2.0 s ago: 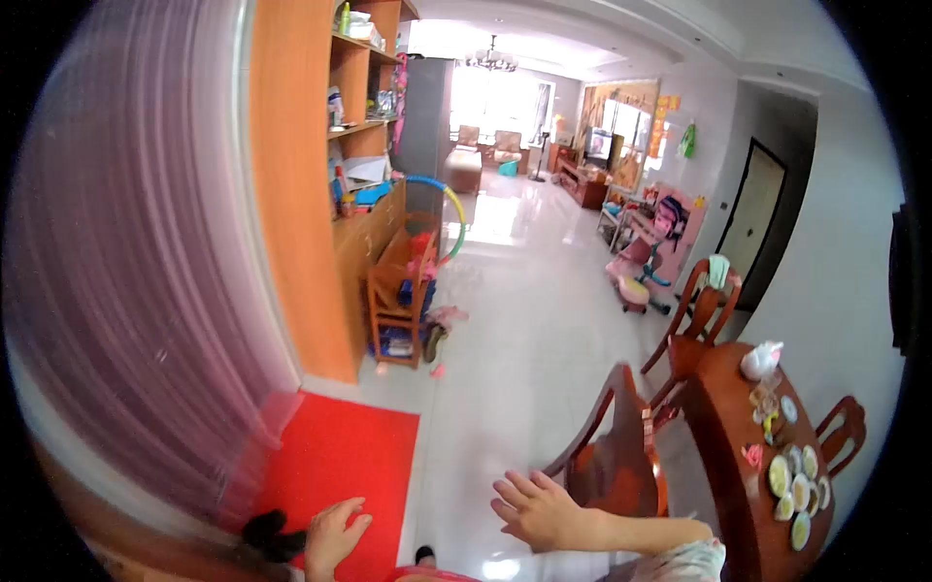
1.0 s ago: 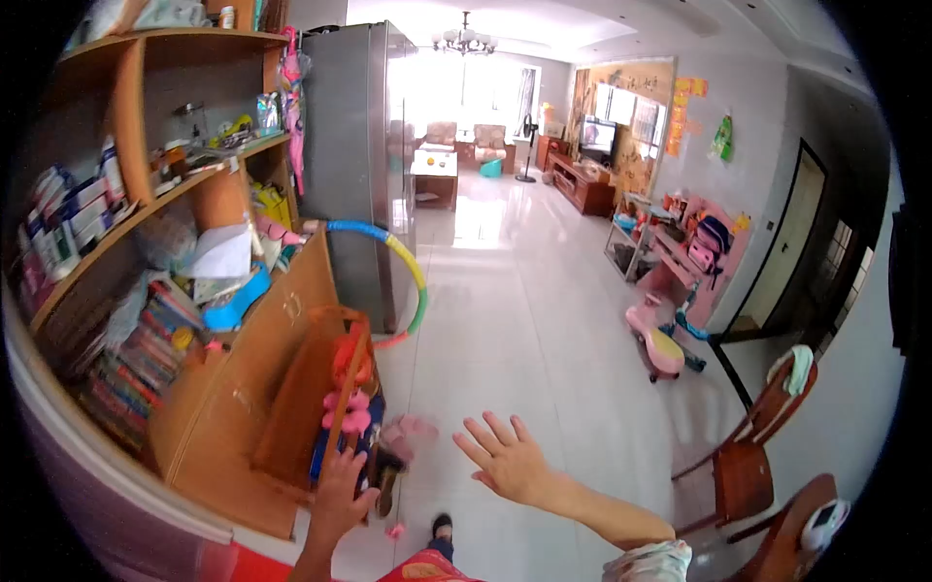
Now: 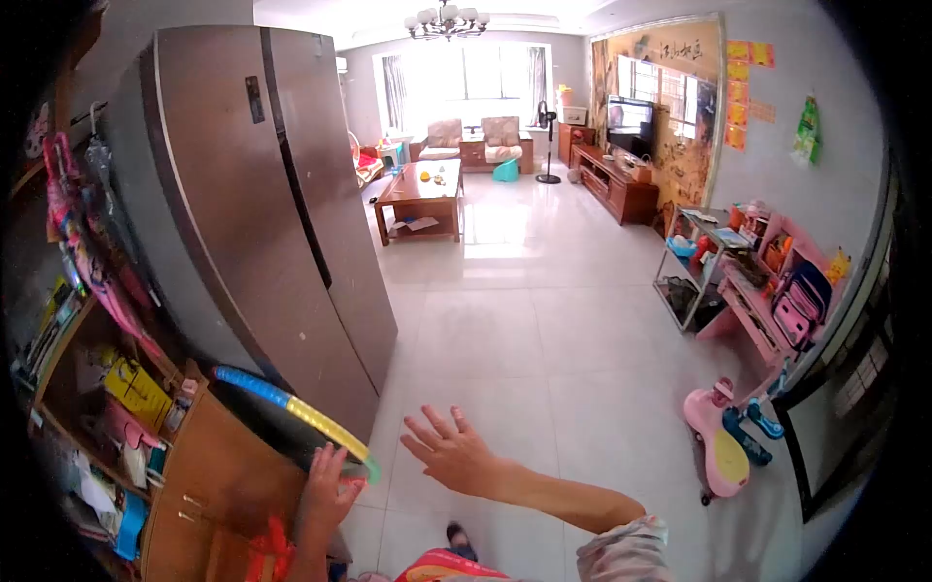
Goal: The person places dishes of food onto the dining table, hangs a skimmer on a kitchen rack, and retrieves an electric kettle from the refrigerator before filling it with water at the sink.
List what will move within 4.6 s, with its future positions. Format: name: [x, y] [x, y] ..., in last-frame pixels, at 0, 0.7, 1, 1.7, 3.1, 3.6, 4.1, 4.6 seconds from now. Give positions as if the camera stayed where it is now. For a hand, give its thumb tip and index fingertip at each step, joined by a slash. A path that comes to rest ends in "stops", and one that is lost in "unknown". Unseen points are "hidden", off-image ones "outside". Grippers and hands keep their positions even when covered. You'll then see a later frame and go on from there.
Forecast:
right-hand steel refrigerator door: [332, 211] [332, 211] [332, 211] [304, 171] [397, 153] [385, 142] stops
left hand: [361, 486]/[343, 451] [351, 285]/[338, 268] [325, 239]/[318, 221] [306, 235]/[302, 235] [437, 234]/[431, 229] [394, 244]/[387, 242] [346, 211]/[340, 209] [333, 219]/[327, 219]
right hand: [429, 471]/[407, 436] [371, 284]/[354, 272] [332, 243]/[326, 240] [324, 232]/[320, 233] [461, 195]/[457, 186] [452, 266]/[453, 269] [316, 208]/[312, 208] [294, 151]/[294, 144]

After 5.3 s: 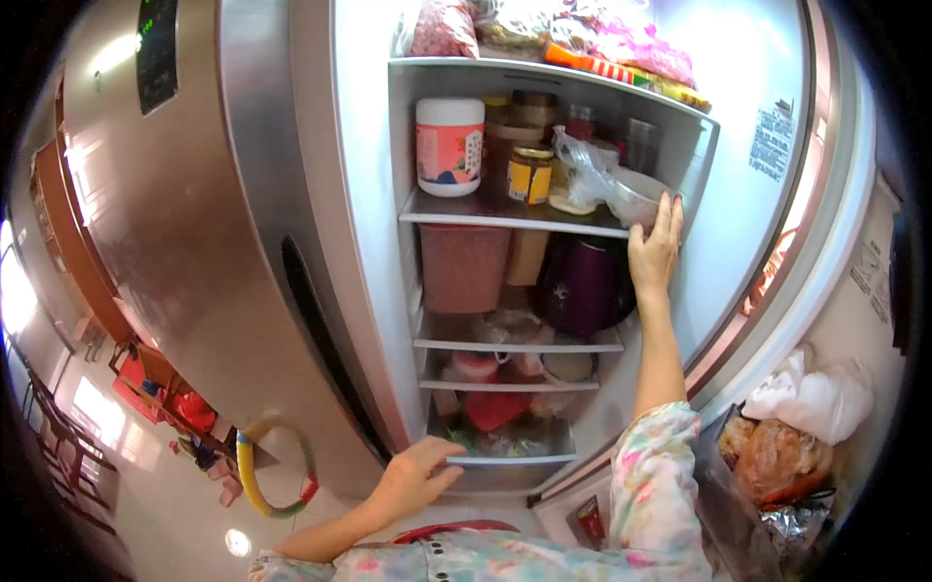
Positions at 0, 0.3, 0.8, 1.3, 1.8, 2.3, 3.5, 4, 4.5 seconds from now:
purple electric kettle: [582, 287] [582, 287] [582, 287] [582, 287] [582, 287] [582, 287] [571, 287] [544, 326] [499, 394]
left hand: [459, 471]/[461, 449] [449, 475]/[449, 453] [425, 487]/[423, 467] [392, 490]/[391, 477] [394, 495]/[392, 481] [392, 501]/[391, 486] [391, 507]/[387, 493] [443, 464]/[445, 449] [509, 427]/[496, 424]
right hand: [642, 223]/[667, 193] [632, 226]/[668, 194] [607, 307]/[632, 280] [526, 445]/[538, 430] [540, 443]/[553, 428] [547, 456]/[559, 445] [581, 292]/[601, 281] [562, 343]/[570, 336] [475, 448]/[504, 444]

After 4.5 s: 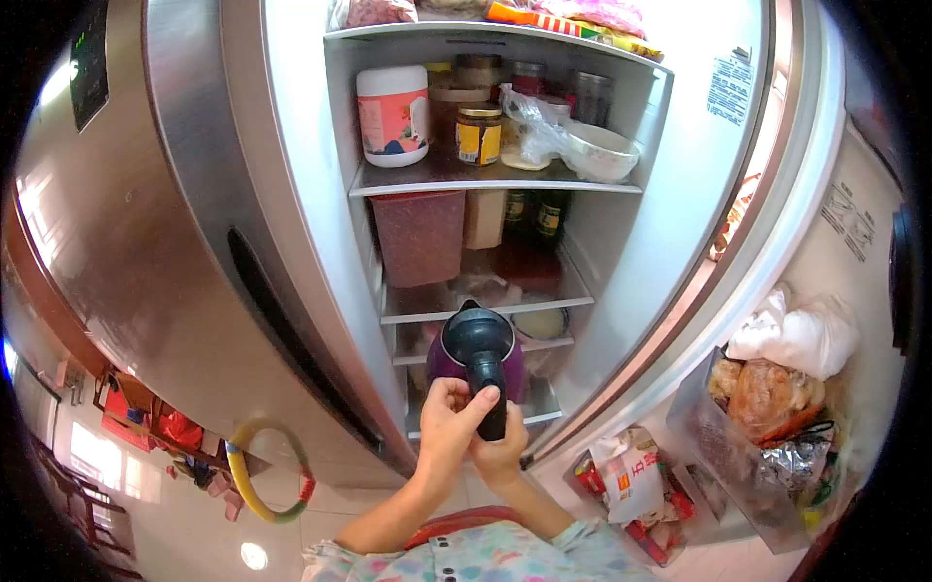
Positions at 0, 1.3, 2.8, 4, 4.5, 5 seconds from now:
purple electric kettle: [475, 361] outside [114, 546] hidden hidden hidden
left hand: [490, 393]/[476, 392] outside unknown
right hand: [459, 419]/[487, 411] [749, 536]/[745, 530] [127, 527]/[131, 529] unknown

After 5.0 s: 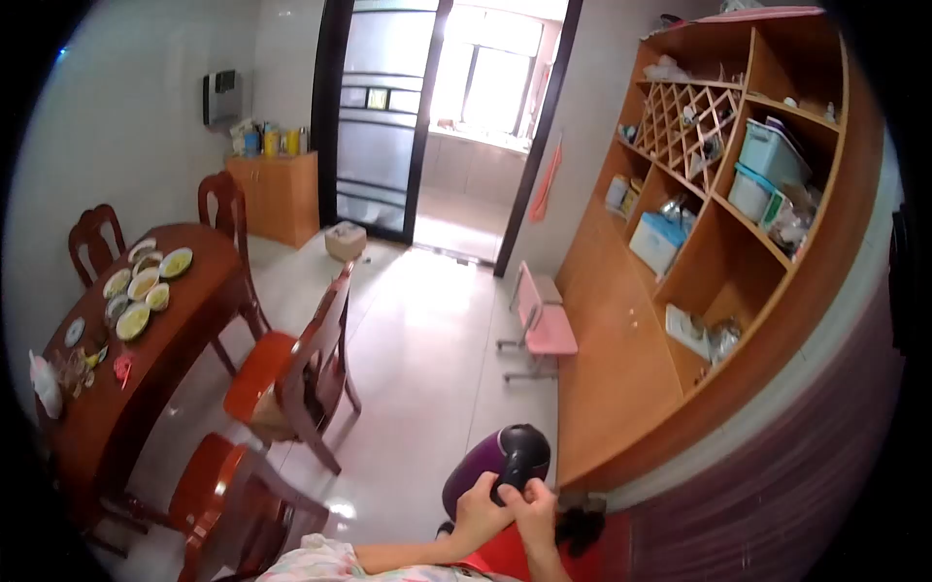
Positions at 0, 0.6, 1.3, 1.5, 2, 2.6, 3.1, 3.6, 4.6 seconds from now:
purple electric kettle: [492, 474] [473, 271] [481, 200] [479, 194] [467, 159] [465, 139] [449, 131] [436, 121] [401, 112]
left hand: [522, 497]/[501, 482] [498, 271]/[483, 264] [492, 196]/[489, 192] [466, 183]/[462, 183] [457, 145]/[462, 150] [458, 127]/[459, 132] [440, 121]/[442, 125] [422, 121]/[420, 122] [401, 110]/[400, 111]
right hand: [504, 490]/[513, 497] [479, 261]/[489, 268] [489, 193]/[492, 194] [486, 184]/[489, 184] [476, 148]/[478, 147] [473, 132]/[475, 132] [456, 124]/[457, 123] [443, 116]/[443, 115] [402, 109]/[404, 110]

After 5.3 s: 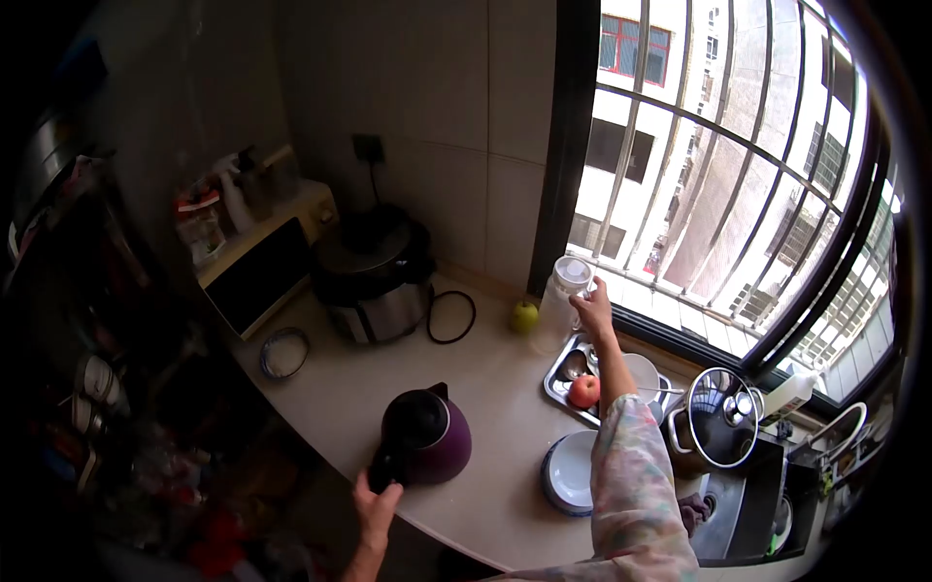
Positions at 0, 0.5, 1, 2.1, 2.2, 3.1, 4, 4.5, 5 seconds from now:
purple electric kettle: [424, 436] [390, 438] [386, 431] [391, 433] [391, 433] [391, 433] [412, 501] [443, 496] [453, 501]
clear plastic pitcher with white lid: [561, 306] [516, 358] [513, 432] [509, 412] [508, 408] [539, 373] stops
white bowl with pink flower print: [578, 470] [578, 470] [578, 470] [653, 519] [666, 534] [502, 487] [523, 511] stops
left hand: [397, 482]/[387, 472] [340, 452]/[329, 444] [341, 444]/[331, 436] [500, 454]/[469, 420] [514, 445]/[481, 411] [338, 440]/[344, 438] [407, 496]/[403, 496] [459, 488]/[445, 489] [482, 486]/[459, 489]
right hand: [572, 299]/[590, 282] [527, 353]/[547, 323] [538, 420]/[545, 402] [646, 533]/[638, 533] [653, 551]/[646, 551] [532, 506]/[539, 487] [445, 517]/[478, 486] [510, 497]/[520, 477] [541, 493]/[538, 478]

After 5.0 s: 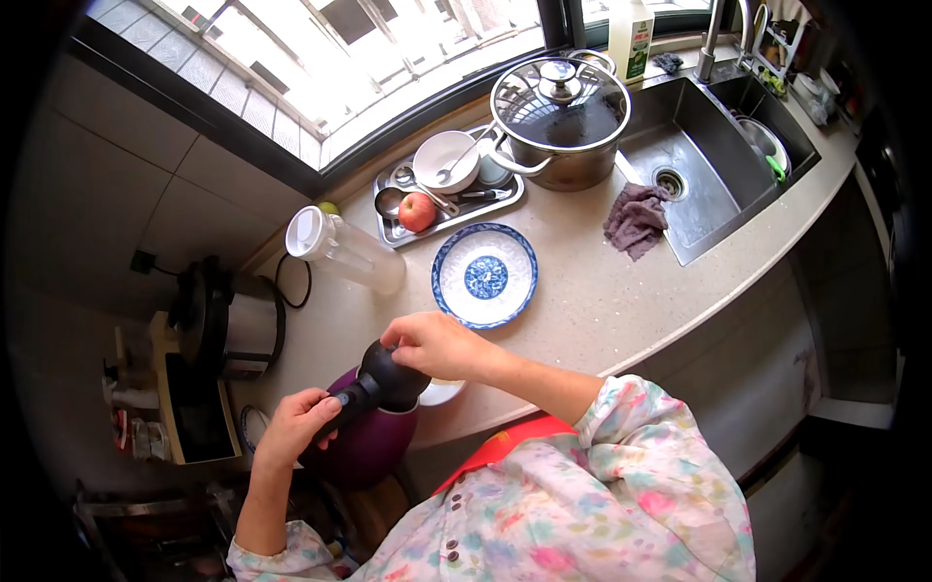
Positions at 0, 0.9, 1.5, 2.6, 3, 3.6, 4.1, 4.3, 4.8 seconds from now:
purple electric kettle: [364, 422] [365, 416] [368, 413] [372, 406] [372, 403] [374, 399] stops
left hand: [336, 400]/[338, 415] [347, 381]/[346, 400] [350, 376]/[351, 393] [359, 360]/[355, 382] [363, 357]/[356, 379] [367, 351]/[360, 375] [372, 348]/[363, 373] unknown
right hand: [400, 354]/[389, 342] [408, 345]/[401, 332] [410, 331]/[404, 319] [418, 319]/[412, 309] [419, 316]/[414, 307] [424, 313]/[418, 306] [426, 312]/[420, 306] stops

